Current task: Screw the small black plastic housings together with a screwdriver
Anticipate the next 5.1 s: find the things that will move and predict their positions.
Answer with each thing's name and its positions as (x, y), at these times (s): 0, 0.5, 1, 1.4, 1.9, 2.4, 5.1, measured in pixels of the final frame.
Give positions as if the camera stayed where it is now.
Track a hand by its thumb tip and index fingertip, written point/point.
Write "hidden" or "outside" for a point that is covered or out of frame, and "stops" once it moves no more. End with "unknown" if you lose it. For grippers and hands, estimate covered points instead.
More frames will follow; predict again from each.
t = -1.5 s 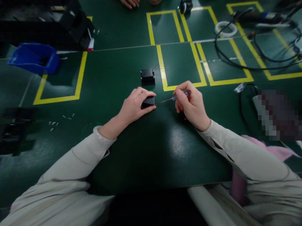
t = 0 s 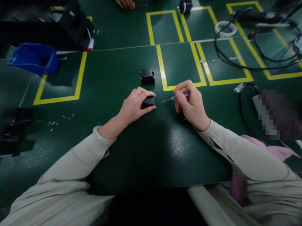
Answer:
purple-handled screwdriver: (176, 97) (175, 98) (175, 97) (175, 97) (175, 96) (166, 91) (180, 94)
left hand: (154, 107)/(154, 96) (155, 106)/(154, 96) (154, 106)/(154, 96) (154, 107)/(154, 96) (155, 109)/(157, 94) (155, 111)/(156, 97) (7, 147)/outside
right hand: (174, 91)/(176, 95) (173, 91)/(177, 97) (174, 91)/(177, 93) (175, 92)/(177, 93) (173, 91)/(176, 91) (160, 92)/(160, 91) (181, 87)/(184, 90)

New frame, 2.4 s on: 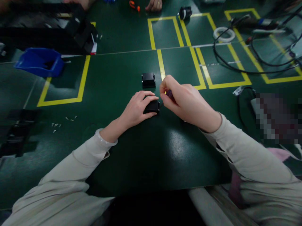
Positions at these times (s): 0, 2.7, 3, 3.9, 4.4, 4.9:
purple-handled screwdriver: (167, 95) (180, 97) (180, 96) (181, 90) (170, 92) (167, 91)
left hand: (156, 113)/(157, 100) (11, 148)/(2, 147) unknown
right hand: (161, 96)/(161, 95) (181, 91)/(184, 94) (182, 91)/(184, 93) (181, 84)/(183, 90) (166, 87)/(172, 89) (162, 85)/(166, 87)

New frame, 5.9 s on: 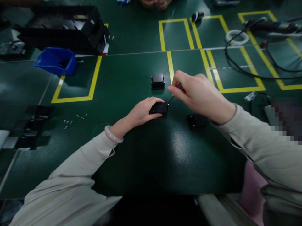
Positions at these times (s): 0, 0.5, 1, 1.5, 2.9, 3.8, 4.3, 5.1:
purple-handled screwdriver: (174, 94) (185, 96) (188, 97) (189, 97) (188, 100) stops
right hand: (167, 90)/(173, 90) (186, 91)/(185, 91) (187, 90)/(192, 96) (189, 92)/(193, 95) (192, 93)/(194, 96) (190, 94)/(193, 99) (192, 93)/(193, 96) (194, 91)/(194, 99)

